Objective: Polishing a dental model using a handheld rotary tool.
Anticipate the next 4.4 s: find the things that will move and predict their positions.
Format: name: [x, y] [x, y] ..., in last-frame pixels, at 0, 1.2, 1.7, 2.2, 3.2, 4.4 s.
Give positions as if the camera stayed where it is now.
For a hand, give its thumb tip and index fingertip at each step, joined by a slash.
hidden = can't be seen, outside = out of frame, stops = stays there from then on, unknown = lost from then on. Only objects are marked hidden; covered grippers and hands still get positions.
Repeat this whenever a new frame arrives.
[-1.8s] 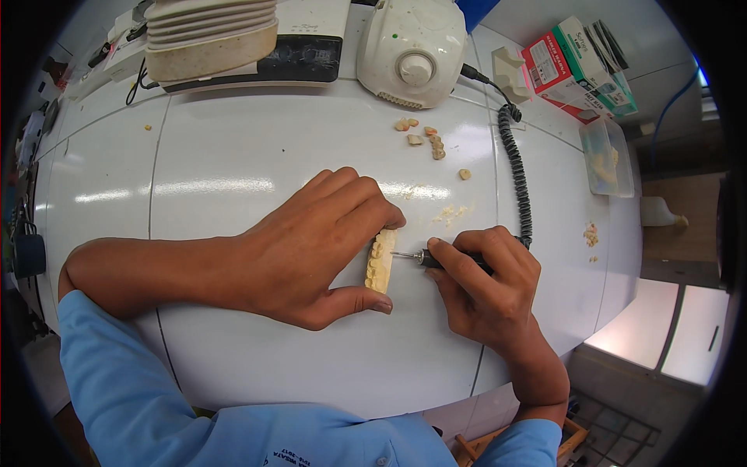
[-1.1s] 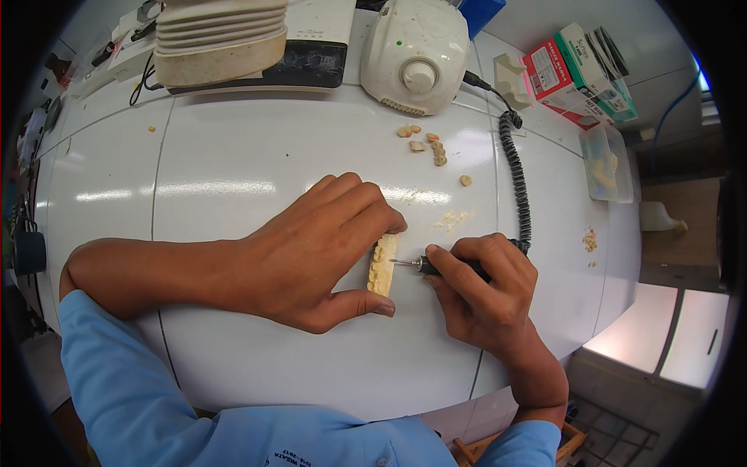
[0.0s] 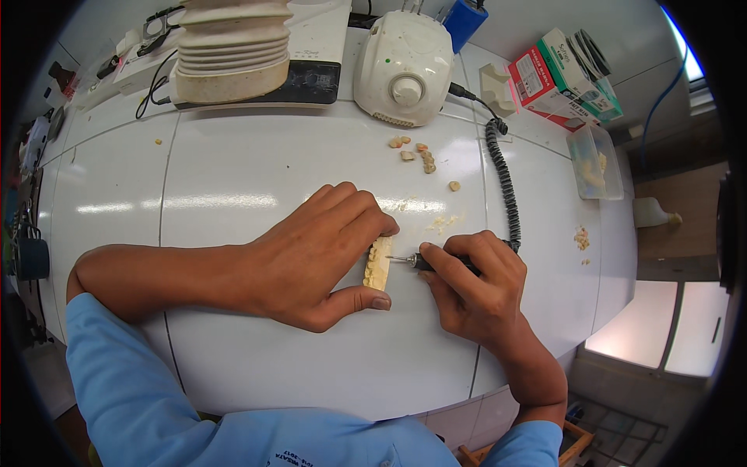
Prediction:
yellow dental model: [377, 263] [378, 263] [378, 263] [378, 264] [380, 264] [346, 218]
black handheld rotary tool: [446, 263] [447, 260] [446, 258] [445, 263] hidden [476, 226]

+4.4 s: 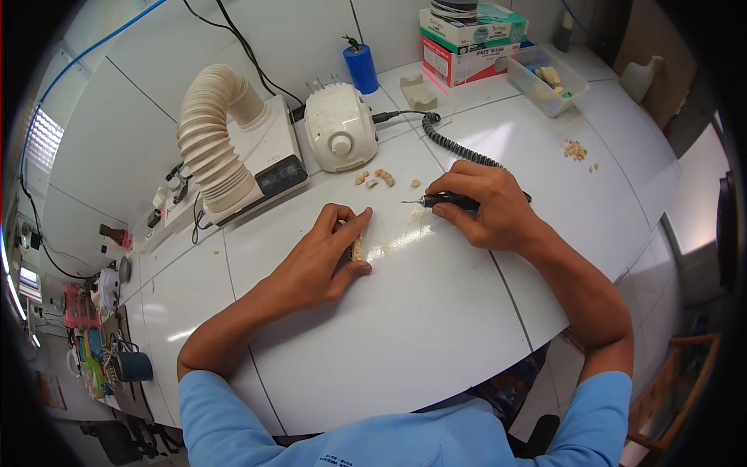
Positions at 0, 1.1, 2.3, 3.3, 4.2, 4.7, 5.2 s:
yellow dental model: [357, 249] [360, 238] [398, 278] stops
black handheld rotary tool: [455, 202] [452, 213] [448, 249] stops
left hand: [366, 269]/[369, 208] [367, 268]/[373, 203] [408, 306]/[384, 251] stops
right hand: [438, 208]/[435, 195] [438, 224]/[433, 207] [441, 264]/[423, 244] [443, 263]/[424, 243] [439, 266]/[420, 247] stops

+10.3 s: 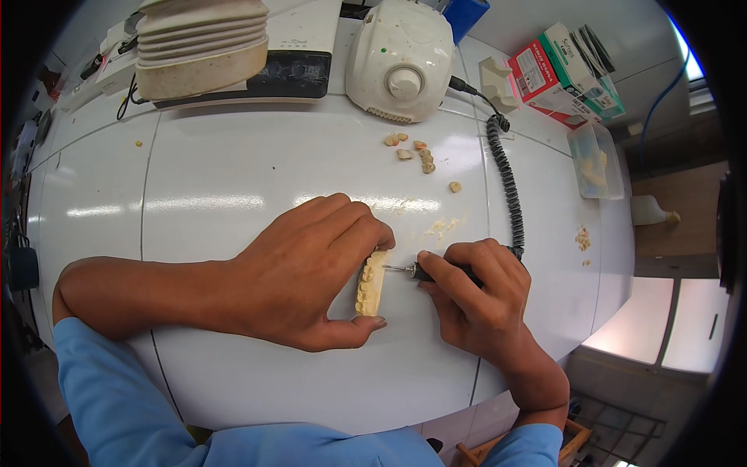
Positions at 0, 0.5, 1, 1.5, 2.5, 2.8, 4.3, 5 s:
yellow dental model: [370, 284] [370, 283] [371, 282] [371, 284] [370, 284] [366, 281] [366, 239] [351, 271]
black handheld rotary tool: [444, 274] [442, 273] [440, 280] [439, 281] [442, 279] [461, 255] [462, 240] [467, 239]
left hand: [364, 317]/[381, 247] [364, 315]/[382, 247] [366, 317]/[382, 246] [367, 318]/[380, 248] [365, 317]/[379, 249] [359, 315]/[378, 247] [356, 287]/[389, 203] [339, 329]/[381, 231]
right hand: [425, 284]/[419, 260] [425, 283]/[420, 259] [425, 285]/[418, 262] [424, 286]/[419, 263] [425, 287]/[419, 265] [441, 263]/[441, 240] [440, 244]/[448, 222] [444, 244]/[451, 225]

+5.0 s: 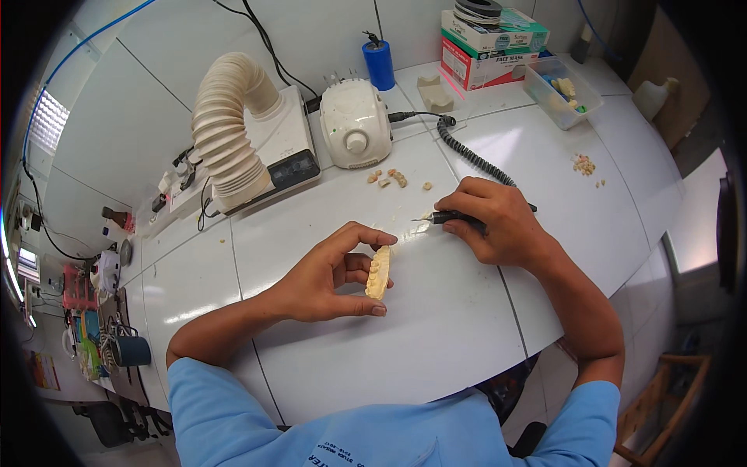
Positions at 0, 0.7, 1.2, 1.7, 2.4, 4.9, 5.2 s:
yellow dental model: [378, 272] [387, 302] [390, 305] [390, 304] [388, 303] stops
black handheld rotary tool: [462, 218] [447, 280] [444, 284] [442, 285] [440, 287] [443, 284] [443, 281]
left hand: [381, 314]/[392, 240] [393, 343]/[386, 276] [398, 346]/[388, 279] [398, 344]/[387, 279] [396, 343]/[387, 276] [394, 343]/[386, 277] [392, 337]/[384, 269]
right hand: [447, 230]/[443, 214] [433, 291]/[423, 269] [433, 295]/[417, 276] [431, 296]/[417, 277] [429, 295]/[415, 277] [434, 293]/[417, 276] [434, 290]/[417, 271]

